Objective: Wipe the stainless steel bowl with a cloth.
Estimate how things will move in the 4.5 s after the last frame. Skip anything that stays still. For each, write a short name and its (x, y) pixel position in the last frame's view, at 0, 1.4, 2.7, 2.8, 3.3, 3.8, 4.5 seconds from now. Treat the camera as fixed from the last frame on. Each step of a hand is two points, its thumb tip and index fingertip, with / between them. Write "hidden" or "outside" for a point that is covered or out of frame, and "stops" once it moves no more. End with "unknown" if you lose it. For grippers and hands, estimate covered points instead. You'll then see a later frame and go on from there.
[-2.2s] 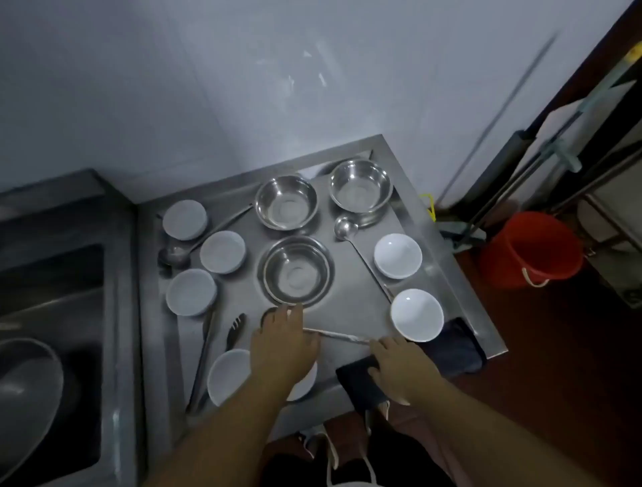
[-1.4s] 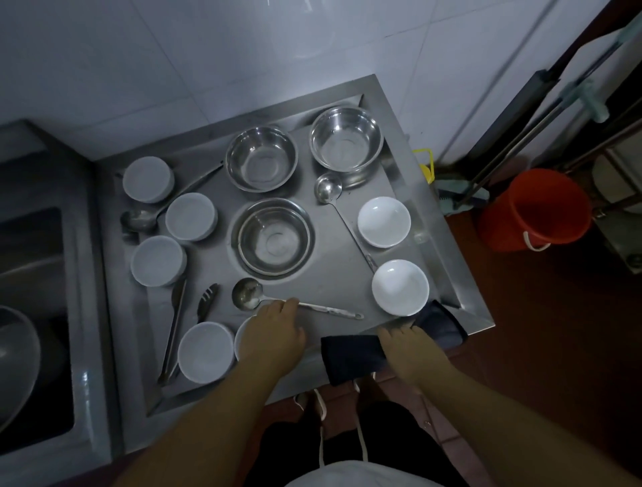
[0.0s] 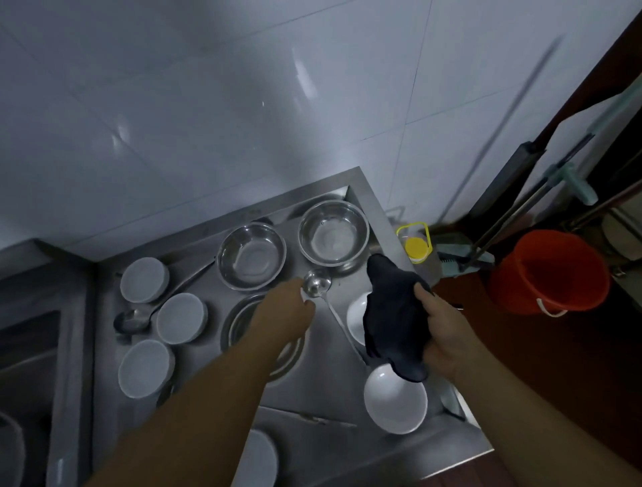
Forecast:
dark cloth with purple side: (395, 317) (364, 299) outside outside (211, 399) outside (209, 425)
stainless steel bowl: (333, 235) (308, 259) (122, 349) (148, 351) (162, 337) (222, 332) (228, 308)
left hand: (308, 300)/(302, 288) (278, 271)/(276, 273) (60, 473)/(88, 386) (51, 449)/(80, 357) (114, 391)/(101, 336) (124, 396)/(143, 326) (175, 400)/(141, 323)
right hand: (419, 288)/(394, 292) (387, 254)/(359, 265) (128, 379)/(141, 375) (69, 419)/(53, 422) (190, 294)/(192, 285) (138, 369)/(131, 377) (220, 297)/(189, 325)

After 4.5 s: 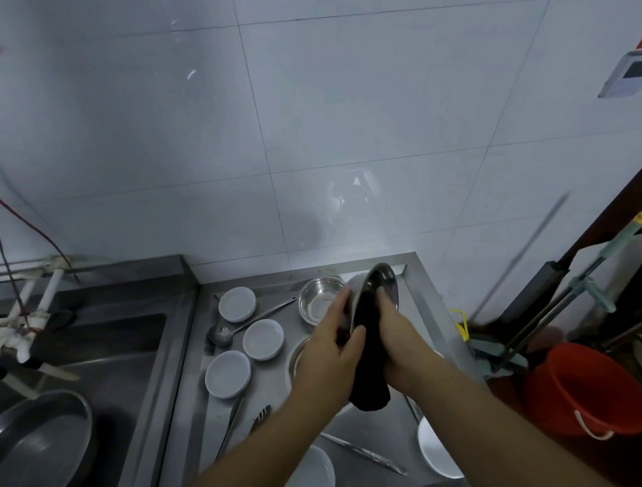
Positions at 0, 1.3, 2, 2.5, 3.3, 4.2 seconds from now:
dark cloth with purple side: (369, 351) (403, 368) (343, 326) (374, 313) (364, 321) (368, 333)
stainless steel bowl: (374, 296) (309, 296) (325, 318) (342, 321) (347, 265) (345, 284)
left hand: (359, 327)/(348, 283) (287, 288)/(298, 285) (326, 302)/(346, 296) (323, 293)/(344, 288) (349, 277)/(371, 266) (351, 307)/(368, 291)
right hand: (376, 286)/(344, 304) (386, 316)/(376, 333) (345, 316)/(335, 284) (366, 252)/(359, 240) (365, 293)/(367, 289) (367, 302)/(348, 310)

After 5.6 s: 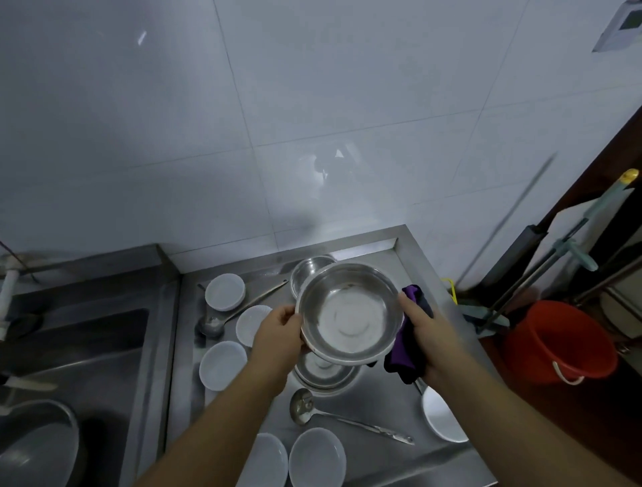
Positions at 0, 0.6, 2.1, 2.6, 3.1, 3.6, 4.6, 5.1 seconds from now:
dark cloth with purple side: (408, 346) (446, 302) (415, 268) (353, 298) (353, 315) (346, 324) (293, 289) (303, 340)
stainless steel bowl: (350, 312) (398, 295) (384, 268) stops
stainless steel bowl: (309, 272) (309, 272) (309, 272) (309, 272) (319, 279) (305, 309) (289, 270) (308, 289)
left hand: (300, 315)/(309, 313) (360, 290)/(361, 290) (341, 274)/(340, 271) (305, 303)/(297, 303) (309, 299)/(311, 307) (285, 314)/(289, 319) (270, 306)/(276, 289) (288, 330)/(274, 289)
right hand: (397, 295)/(392, 299) (435, 292)/(442, 282) (410, 267)/(418, 263) (349, 304)/(354, 290) (349, 323)/(352, 308) (340, 294)/(342, 291) (302, 282)/(302, 272) (287, 315)/(275, 292)

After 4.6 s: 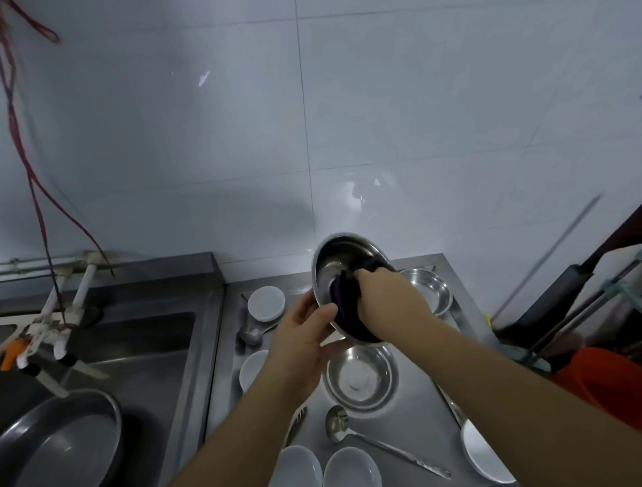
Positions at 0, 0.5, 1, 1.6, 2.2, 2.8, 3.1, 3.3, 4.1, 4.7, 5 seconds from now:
dark cloth with purple side: (350, 299) (361, 346) (346, 326) (339, 316) (355, 343) (359, 355) (353, 369) (348, 387) (343, 339) (379, 307) (379, 329)
stainless steel bowl: (349, 281) (364, 300) (349, 301) (351, 324) (350, 302) (343, 310) (332, 315) (321, 317) (329, 342) (341, 334) (329, 314)
left hand: (336, 310)/(338, 295) (349, 334)/(335, 297) (335, 332)/(314, 292) (337, 344)/(331, 316) (339, 350)/(319, 295) (301, 333)/(284, 295) (291, 340)/(310, 338) (281, 330)/(296, 320) (318, 337)/(341, 327) (309, 319)/(332, 305) (304, 303)/(325, 284)
right hand: (360, 293)/(358, 285) (347, 321)/(337, 299) (350, 317)/(360, 321) (346, 305)/(334, 277) (347, 306)/(335, 298) (363, 290)/(344, 301) (362, 302)/(336, 316) (357, 312)/(330, 336) (332, 365)/(323, 326) (374, 269)/(362, 272) (373, 324)/(364, 315)

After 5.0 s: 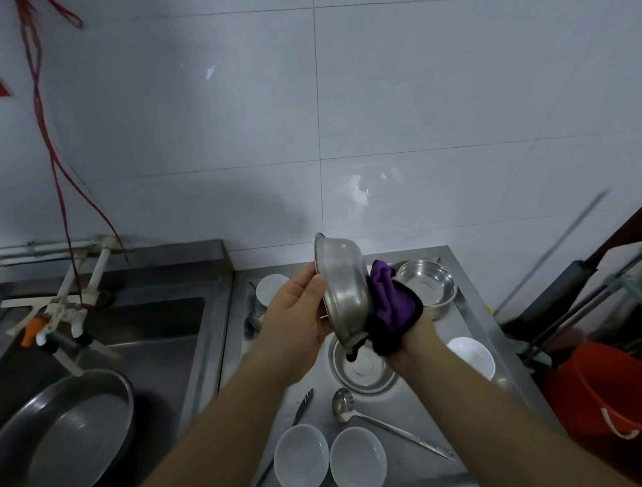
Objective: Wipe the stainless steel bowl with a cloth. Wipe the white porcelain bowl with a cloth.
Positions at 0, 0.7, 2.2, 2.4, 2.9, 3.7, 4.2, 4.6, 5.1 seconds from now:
dark cloth with purple side: (390, 308) (382, 290) (436, 353) (458, 351) (497, 304) (465, 291) (478, 296) (492, 326) (502, 344)
stainless steel bowl: (343, 291) (354, 287) (391, 316) (412, 312) (459, 278) (441, 269) stops
left hand: (321, 278)/(341, 261) (360, 303)/(381, 286) (339, 314)/(350, 315) (362, 308)/(366, 305) (409, 287)/(412, 290) (404, 279)/(405, 276) (416, 290)/(416, 287) (447, 342)/(439, 339) (451, 357)/(447, 356)
right hand: (384, 304)/(375, 294) (383, 256)/(377, 250) (432, 300)/(417, 319) (452, 307)/(444, 312) (482, 287)/(492, 280) (462, 278)/(465, 274) (471, 281)/(479, 283) (484, 321)/(490, 314) (494, 344)/(498, 335)

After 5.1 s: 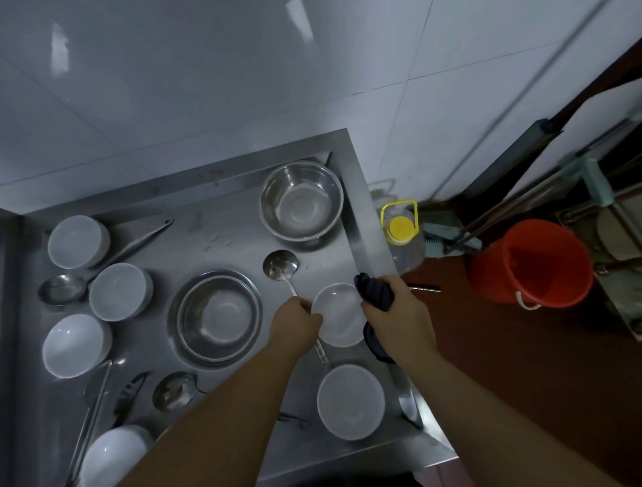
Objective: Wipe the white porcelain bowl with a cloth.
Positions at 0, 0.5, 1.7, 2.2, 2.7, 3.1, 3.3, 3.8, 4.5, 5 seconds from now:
dark cloth with purple side: (374, 301) (305, 341) (4, 426) outside outside outside outside outside outside hidden
white porcelain bowl: (340, 314) (266, 324) outside hidden hidden hidden hidden hidden outside outside
left hand: (316, 316)/(313, 312) (257, 334)/(262, 328) outside/(3, 395) unknown
right hand: (363, 303)/(373, 287) (299, 319)/(316, 289) (48, 444)/outside unknown

